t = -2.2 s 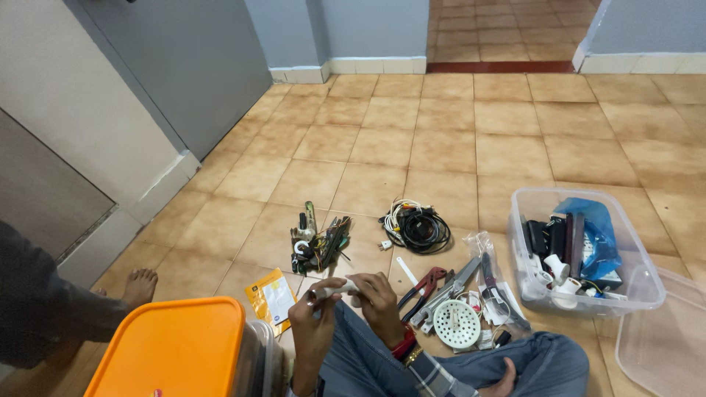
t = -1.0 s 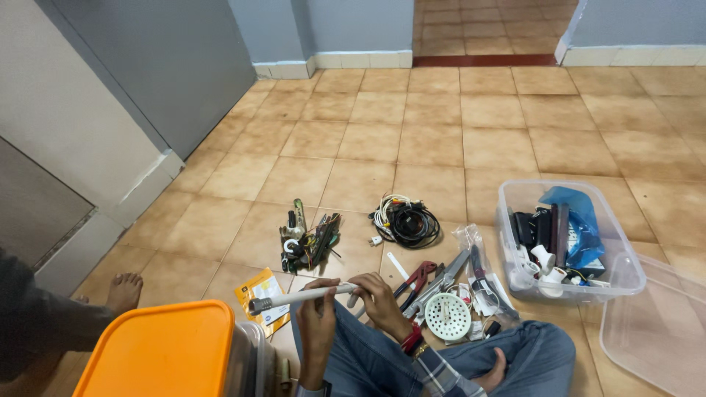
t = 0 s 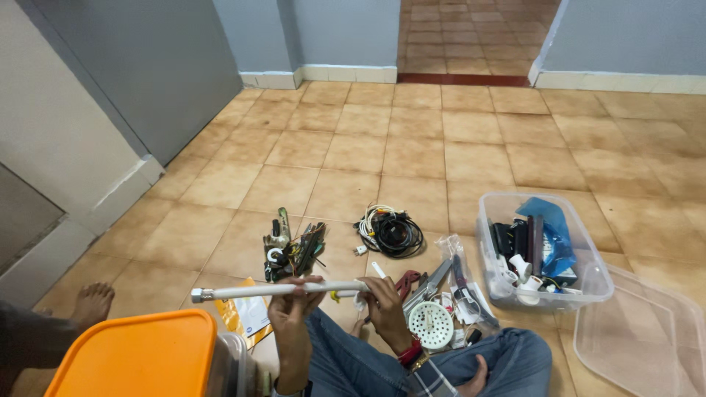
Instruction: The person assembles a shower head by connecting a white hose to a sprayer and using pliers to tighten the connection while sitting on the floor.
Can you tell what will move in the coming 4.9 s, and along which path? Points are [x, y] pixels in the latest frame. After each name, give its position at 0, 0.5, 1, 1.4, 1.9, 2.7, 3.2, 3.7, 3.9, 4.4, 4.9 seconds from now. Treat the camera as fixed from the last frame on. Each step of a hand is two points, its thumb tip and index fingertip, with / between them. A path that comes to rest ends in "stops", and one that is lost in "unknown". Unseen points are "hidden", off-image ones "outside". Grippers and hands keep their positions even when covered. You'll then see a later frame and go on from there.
white hose with yellow nut: [325, 287] [345, 262] [364, 272] [358, 274] [362, 275] [383, 279] [380, 283] [385, 258] [387, 265] [380, 266] [372, 272]
small white cloth: [362, 301] [389, 279] [406, 278] [416, 261] [402, 277] [397, 264] [434, 243] [443, 247] [433, 224] [402, 245] [435, 226]
left hand: [297, 284]/[301, 281] [327, 268]/[320, 272] [359, 272]/[359, 269] [353, 272]/[355, 275] [354, 277]/[357, 271] [370, 292]/[375, 272] [370, 290]/[375, 275] [382, 266]/[382, 252] [383, 273]/[383, 255] [376, 274]/[376, 257] [366, 276]/[374, 272]
right hand: [364, 292]/[361, 276] [395, 278]/[390, 260] [412, 278]/[408, 263] [398, 273]/[395, 256] [410, 284]/[408, 273] [410, 269]/[407, 258] [453, 246]/[452, 234] [440, 253]/[452, 243] [429, 235]/[436, 226] [408, 249]/[408, 240] [448, 230]/[448, 219]

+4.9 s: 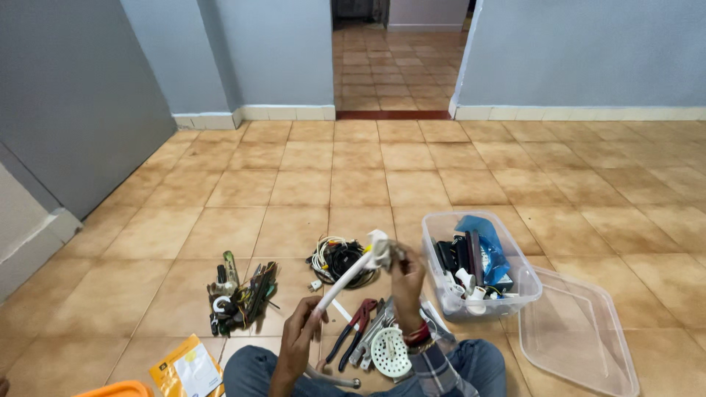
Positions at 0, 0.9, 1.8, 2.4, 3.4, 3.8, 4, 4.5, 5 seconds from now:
white hose with yellow nut: [323, 303] [313, 367] [313, 375] [318, 370] [320, 348] [389, 359] [403, 349] [403, 332] [403, 332]
small white cloth: [379, 249] [333, 327] [329, 319] [334, 286] [395, 339] [393, 335] [393, 334] [391, 330] [363, 327]
left hand: [317, 309]/[326, 303] [303, 292]/[318, 286] [317, 292]/[319, 279] [325, 303]/[318, 294] [255, 284]/[263, 281] [347, 305]/[336, 297] [367, 306]/[361, 305] [317, 332]/[317, 327] [210, 340]/[191, 342]
right hand: [391, 252]/[390, 241] [329, 308]/[326, 298] [339, 295]/[335, 279] [340, 293]/[336, 287] [396, 349]/[389, 338] [447, 354]/[438, 344] [462, 342]/[453, 334] [385, 324]/[385, 319] [361, 328]/[362, 316]

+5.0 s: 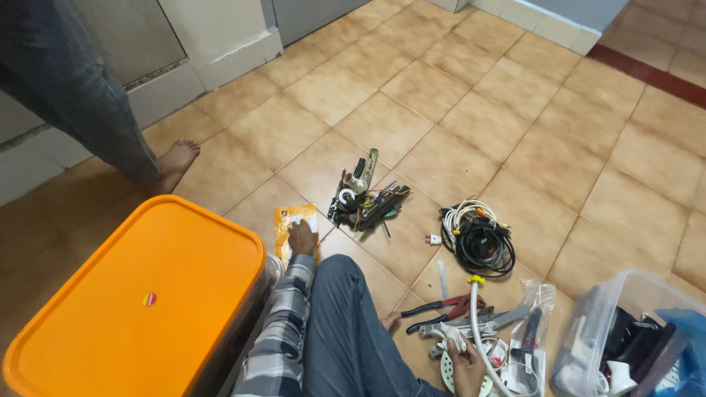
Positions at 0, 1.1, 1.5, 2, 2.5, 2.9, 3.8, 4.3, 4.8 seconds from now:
small white cloth: [450, 336] [445, 325] [442, 330] [455, 375] [480, 390] [479, 396] [485, 393] outside [428, 371]
black round plastic fitting: hidden [352, 208] [426, 300] [448, 349] [468, 367] [467, 370] [457, 364] [444, 344] [442, 339]
black round cap: hidden hidden hidden hidden hidden hidden hidden [479, 370] [403, 371]
left hand: [320, 231]/[306, 221] [360, 211]/[356, 203] [420, 307]/[434, 287] [448, 358]/[449, 343] [459, 362]/[460, 347] [463, 350]/[463, 350] [459, 342]/[448, 352] [447, 325]/[439, 340] [438, 339]/[448, 329]
right hand: [448, 337]/[456, 324] [444, 325]/[451, 318] [449, 321]/[443, 313] [447, 356]/[452, 340] [469, 381]/[480, 353] [474, 393]/[482, 363] [473, 391]/[476, 363] [476, 380]/[489, 358] [416, 368]/[425, 366]

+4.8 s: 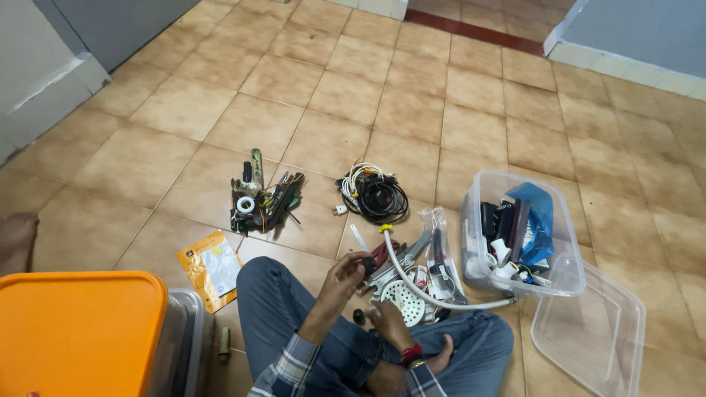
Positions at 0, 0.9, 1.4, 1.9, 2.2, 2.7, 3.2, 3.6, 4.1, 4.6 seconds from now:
small white cloth: [377, 304] [394, 271] [398, 270] [427, 260] [403, 267] [406, 264] [405, 264] [405, 273] hidden hidden
black round plastic fitting: [367, 265] [383, 274] [388, 275] [383, 264] [385, 267] [391, 267] [392, 261] [354, 255] [344, 283] [359, 276]
left hand: [363, 267]/[369, 256] [381, 282]/[387, 263] [385, 282]/[389, 264] [380, 268]/[384, 252] [387, 274]/[385, 264] [392, 278]/[394, 250] [386, 271]/[393, 249] [355, 261]/[357, 251] [350, 278]/[350, 285] [370, 286]/[366, 288]
right hand: [367, 308]/[374, 303] [394, 275]/[393, 268] [401, 271]/[393, 266] [430, 270]/[429, 260] [403, 271]/[404, 264] [402, 266]/[400, 255] [403, 271]/[401, 257] [396, 272]/[394, 278] [346, 314]/[333, 304] [362, 308]/[364, 301]

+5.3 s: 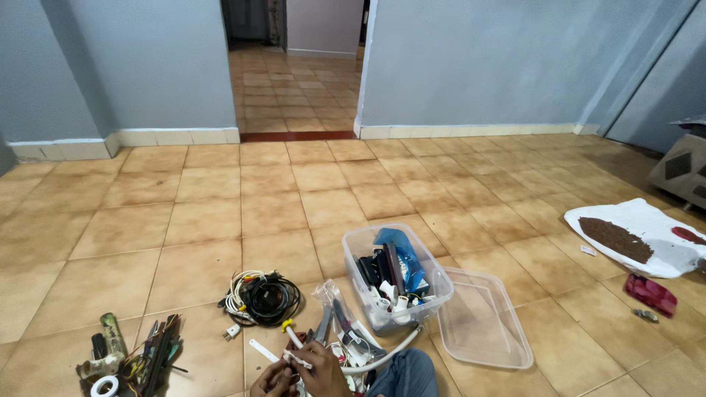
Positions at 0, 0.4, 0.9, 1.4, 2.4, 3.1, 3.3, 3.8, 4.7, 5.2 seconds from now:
small white cloth: [298, 360] [303, 365] [304, 366] [294, 361] [286, 375] [284, 365] [278, 371] [290, 372] [298, 373] [298, 379]
black round plastic fitting: [289, 371] [287, 367] [280, 362] [271, 365] [261, 372] [270, 370] [265, 371] [267, 376] [272, 374] [274, 377]
black round cap: hidden hidden hidden hidden hidden hidden hidden [274, 360] [278, 370] [279, 376]
left hand: [290, 363]/[291, 352] [286, 366]/[288, 354] [285, 365]/[283, 349] [265, 372]/[272, 351] [267, 374]/[270, 359] [264, 373]/[265, 367] [259, 371]/[262, 373] [267, 369]/[270, 373] [260, 383]/[265, 369] [270, 387]/[267, 370]
right hand: [296, 364]/[292, 352] [305, 372]/[292, 361] [299, 368]/[292, 360] [291, 367]/[284, 358] [289, 385]/[274, 375] [278, 373]/[279, 366] [273, 382]/[276, 375] [274, 374]/[275, 345] [275, 386]/[275, 360] [278, 387]/[273, 362]

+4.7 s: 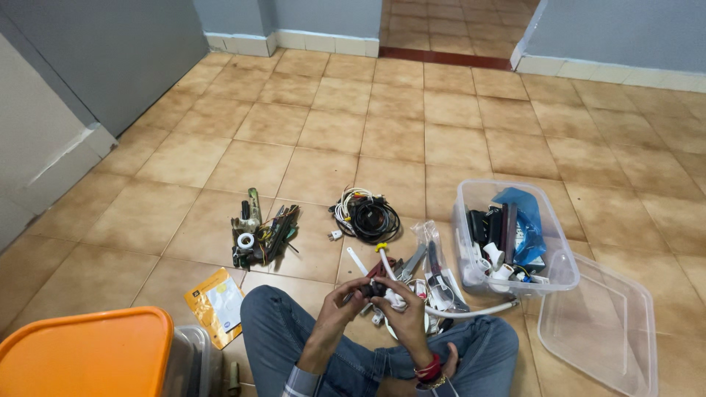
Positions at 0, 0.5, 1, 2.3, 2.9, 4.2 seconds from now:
small white cloth: [395, 299] [395, 305] [399, 308] [401, 316] [406, 311] hidden
black round plastic fitting: [372, 290] [373, 293] [376, 295] [386, 301] [386, 301] [396, 295]
black round cap: [378, 289] [379, 294] [381, 296] [392, 300] hidden hidden
left hand: [360, 292]/[366, 283] [368, 300]/[368, 285] [369, 301]/[369, 285] [379, 307]/[382, 287] [383, 308]/[385, 289] [394, 300]/[393, 292]
right hand: [373, 301]/[377, 279] [375, 303]/[377, 281] [384, 303]/[379, 284] [389, 313]/[392, 287] [398, 302]/[397, 301] [402, 297]/[401, 296]

